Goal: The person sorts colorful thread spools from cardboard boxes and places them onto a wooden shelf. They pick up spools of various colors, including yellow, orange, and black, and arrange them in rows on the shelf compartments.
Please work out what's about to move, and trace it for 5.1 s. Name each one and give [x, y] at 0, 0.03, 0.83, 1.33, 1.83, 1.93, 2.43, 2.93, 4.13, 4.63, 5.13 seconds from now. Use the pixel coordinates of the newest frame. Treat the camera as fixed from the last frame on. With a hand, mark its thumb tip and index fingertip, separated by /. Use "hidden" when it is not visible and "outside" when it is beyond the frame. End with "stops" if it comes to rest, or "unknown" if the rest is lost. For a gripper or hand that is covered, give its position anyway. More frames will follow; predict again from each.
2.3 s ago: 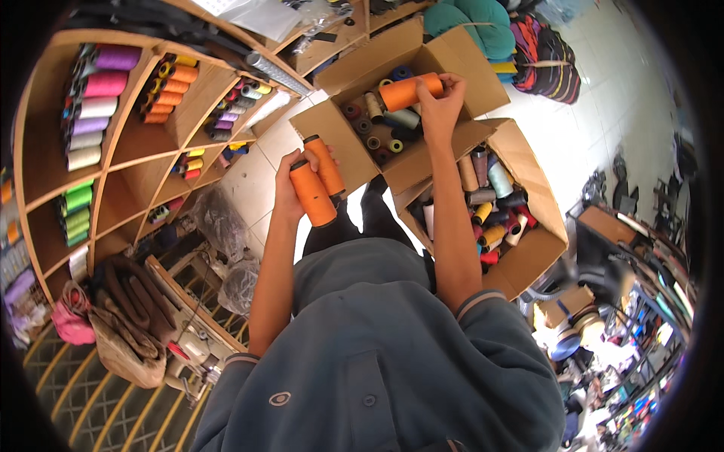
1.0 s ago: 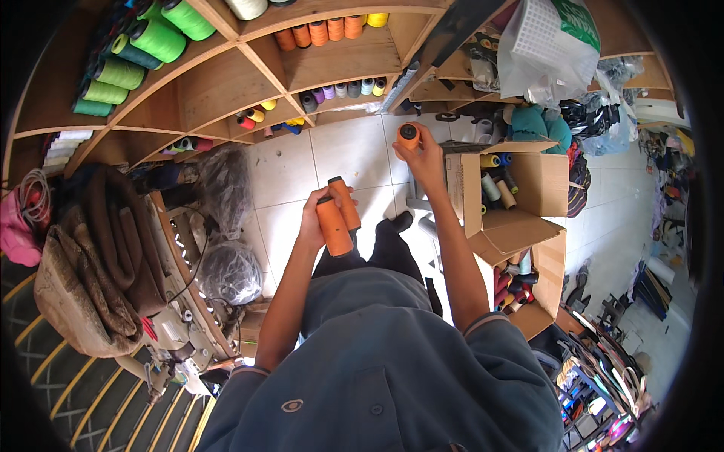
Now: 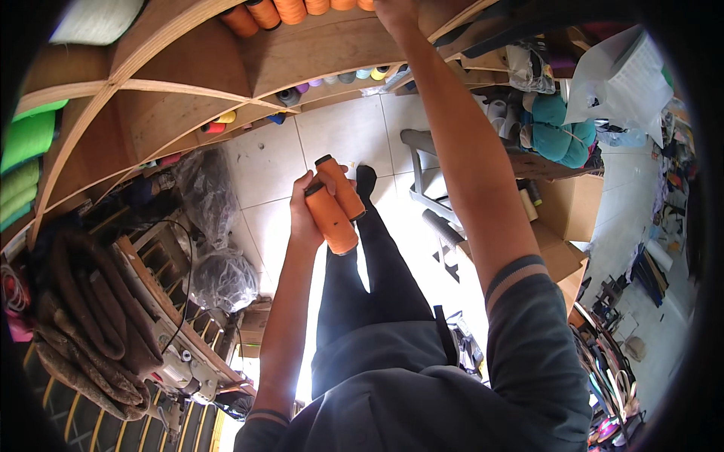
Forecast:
slim orange thread spool: [342, 188] [343, 186] [410, 12] [394, 3] [395, 7] [395, 6] [393, 7] [393, 2] [450, 24] stops
thick orange thread spool: [331, 219] [332, 218] [336, 107] [341, 158] [347, 175] [347, 180] [339, 208] [329, 224] [461, 259] [518, 210] [492, 204]
left hand: [308, 174]/[327, 195] [307, 172]/[328, 193] [306, 50]/[333, 71] [308, 106]/[335, 131] [319, 122]/[344, 147] [318, 129]/[349, 148] [316, 162]/[334, 185] [304, 183]/[325, 202] [477, 243]/[474, 219] [514, 215]/[524, 199] [484, 208]/[497, 198]
right hand: outside outside [379, 26]/[401, 22] [383, 7]/[403, 0] [385, 13]/[396, 20] [388, 14]/[397, 20] [387, 8]/[392, 9] [382, 6]/[391, 9] [511, 257]/[511, 252] [501, 271]/[501, 260] [534, 218]/[530, 213]

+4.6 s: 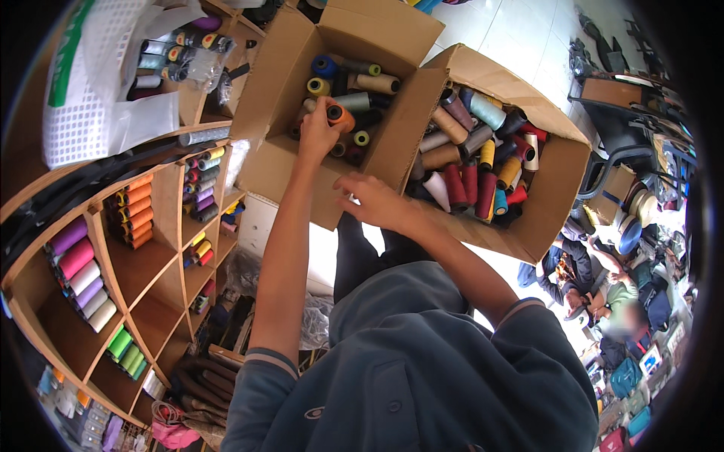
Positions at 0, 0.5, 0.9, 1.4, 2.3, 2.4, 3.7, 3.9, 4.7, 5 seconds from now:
thick orange thread spool: [339, 118] [339, 130] [341, 137] [342, 131] hidden hidden hidden [337, 131] stops
black thread spool: hidden hidden hidden hidden [329, 117] [328, 118] [306, 144] [309, 148] [301, 141] [281, 171]
black thread spool: hidden [340, 83] [340, 83] [340, 83] [346, 84] [344, 85] [314, 126] [317, 130] [307, 126] [290, 149]
navy thread spool: hidden hidden hidden hidden hidden hidden hidden hidden [369, 93] [363, 110]
left hand: [345, 123]/[332, 104] [339, 140]/[337, 121] [344, 149]/[339, 130] [347, 138]/[339, 120] [348, 124]/[335, 123] [347, 124]/[334, 123] [307, 133]/[320, 119] [311, 138]/[323, 124] [301, 130]/[309, 116] [276, 162]/[290, 139]
right hand: [340, 201]/[340, 188] [352, 105]/[349, 106] [361, 131]/[352, 131] [378, 125]/[372, 119] [350, 84]/[348, 69] [349, 85]/[347, 70] [366, 104]/[366, 102] [371, 109]/[369, 105] [345, 92]/[347, 60] [343, 118]/[341, 98]

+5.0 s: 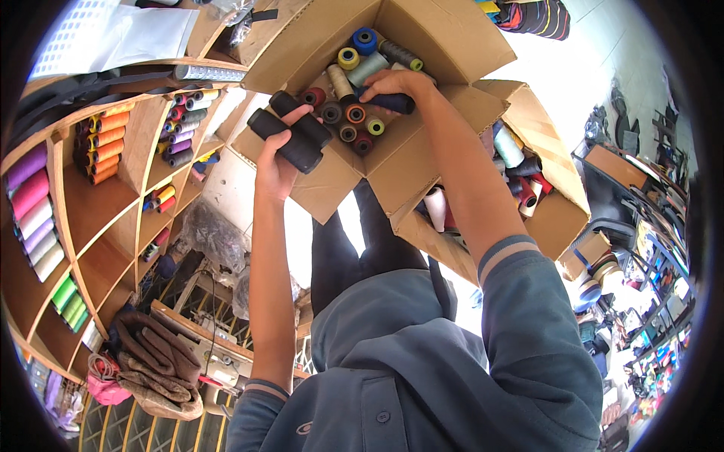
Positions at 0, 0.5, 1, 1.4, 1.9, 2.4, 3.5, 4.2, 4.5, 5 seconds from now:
black thread spool: [285, 141] [252, 178] [185, 239] [188, 278] [196, 273] [188, 263] [143, 237] [165, 241] [157, 224] [151, 201]
black thread spool: [301, 119] [268, 150] [190, 218] [185, 264] [187, 261] [177, 252] [132, 192] [122, 163] [112, 175] [112, 175]
navy thread spool: [390, 102] [398, 96] [237, 144] [117, 232] [106, 186] stops
left hand: [284, 131]/[306, 108] [255, 167]/[279, 136] [190, 224]/[204, 191] [189, 271]/[197, 242] [196, 269]/[205, 242] [190, 259]/[198, 234] [153, 228]/[154, 218] [173, 230]/[175, 222] [165, 213]/[170, 210] [173, 199]/[165, 194]
right hand: [365, 101]/[367, 79] [381, 69]/[396, 49] [275, 77]/[257, 81] [135, 210]/[133, 186] [120, 171]/[114, 159] [125, 163]/[118, 158] [153, 194]/[144, 177] [134, 155]/[126, 144] [152, 197]/[158, 194] [156, 194]/[158, 182]

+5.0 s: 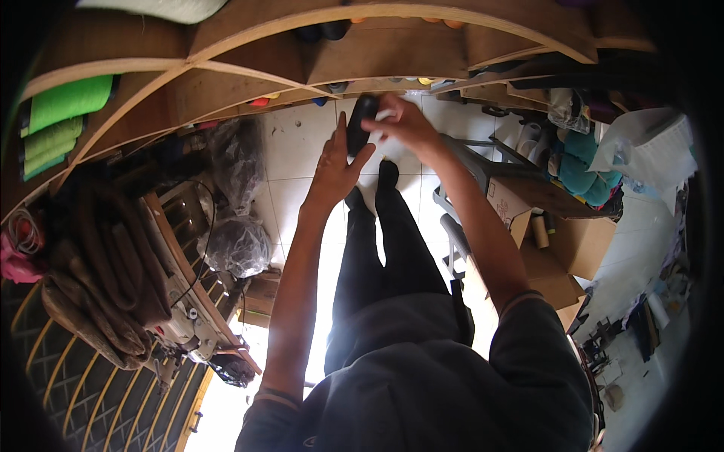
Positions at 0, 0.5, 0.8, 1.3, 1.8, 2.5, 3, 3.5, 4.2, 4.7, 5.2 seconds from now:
black thread spool: [361, 125] [360, 22] stops
black thread spool: hidden hidden hidden hidden hidden hidden hidden hidden [522, 325] [488, 329] [495, 329]
left hand: [369, 147]/[344, 119] [355, 207]/[345, 195] [354, 215]/[348, 204] [356, 216]/[351, 204] [358, 234]/[354, 232] [441, 277]/[431, 274] [508, 329]/[502, 324] [506, 324]/[502, 319] [533, 322]/[531, 318] [509, 319]/[503, 312] [517, 320]/[510, 313]
right hand: [365, 122]/[368, 108] [360, 23]/[369, 17] [357, 24]/[368, 7] [388, 72]/[389, 56] [437, 215]/[437, 208] [477, 352]/[479, 349] [489, 348]/[490, 345] [475, 332]/[478, 329] [515, 329]/[508, 316] [480, 287]/[480, 274] [477, 297]/[482, 286]

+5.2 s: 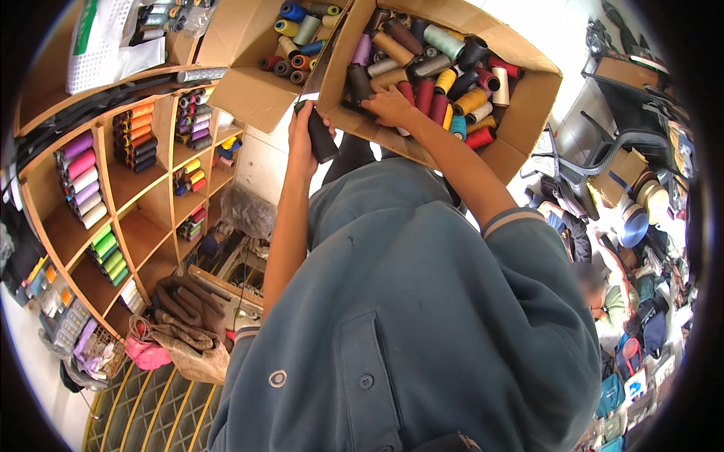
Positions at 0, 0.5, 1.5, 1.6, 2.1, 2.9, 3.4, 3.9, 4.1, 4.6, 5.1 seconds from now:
black thread spool: [317, 132] [320, 131] [334, 126] [338, 123] [343, 129] [356, 137] [356, 141] [323, 122] [305, 119] [288, 110] [276, 106]
large black thread spool: [472, 52] [472, 52] [472, 52] [472, 52] [469, 54] [381, 126] [371, 134] [338, 136] [316, 132] [300, 124] [287, 118]
navy thread spool: hidden hidden hidden hidden hidden [421, 131] [388, 135] [359, 123] [340, 121] [323, 102] [313, 102]
left hand: [308, 103]/[317, 105] [317, 103]/[324, 105] [335, 94]/[341, 98] [339, 93]/[345, 97] [343, 98]/[346, 102] [373, 113]/[375, 109] [354, 116]/[376, 115] [328, 122]/[363, 109] [310, 121]/[349, 106] [291, 114]/[330, 101] [275, 107]/[318, 101]
right hand: [376, 119]/[369, 108] [362, 105]/[354, 86] [464, 84]/[472, 71] [466, 81]/[473, 68] [472, 56]/[478, 48] [384, 95]/[377, 94] [377, 79]/[366, 83] [390, 82]/[386, 71] [379, 90]/[379, 73] [358, 94]/[373, 77] [370, 79]/[376, 74]

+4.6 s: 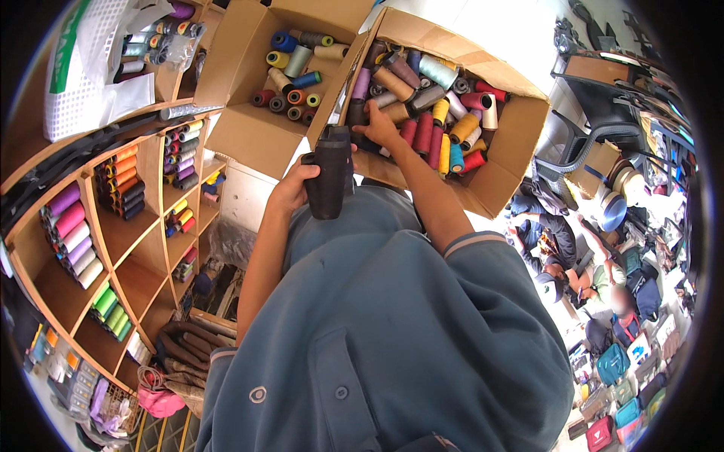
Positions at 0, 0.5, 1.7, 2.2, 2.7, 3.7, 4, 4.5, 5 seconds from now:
large black thread spool: [328, 179] [318, 175] [286, 156] [298, 195] [255, 244] [204, 290] [206, 293] [198, 294] [178, 276]
navy thread spool: [344, 153] [336, 155] [308, 142] [307, 175] [253, 226] [195, 278] [198, 281] [190, 283] [173, 261]
gray thread spool: hidden hidden [453, 98] [451, 79] [254, 146] [144, 177] [140, 165] [147, 167] [130, 192]
left hand: [317, 169]/[346, 149] [301, 163]/[337, 151] [266, 146]/[308, 131] [277, 193]/[306, 165] [235, 254]/[247, 219] [196, 300]/[194, 274] [202, 306]/[198, 281] [193, 305]/[190, 280] [169, 286]/[173, 259]
right hand: [353, 128]/[366, 109] [369, 114]/[371, 107] [438, 100]/[455, 89] [438, 75]/[447, 72] [265, 96]/[244, 113] [153, 175]/[144, 166] [146, 166]/[138, 157] [148, 163]/[142, 156] [179, 267]/[174, 249]

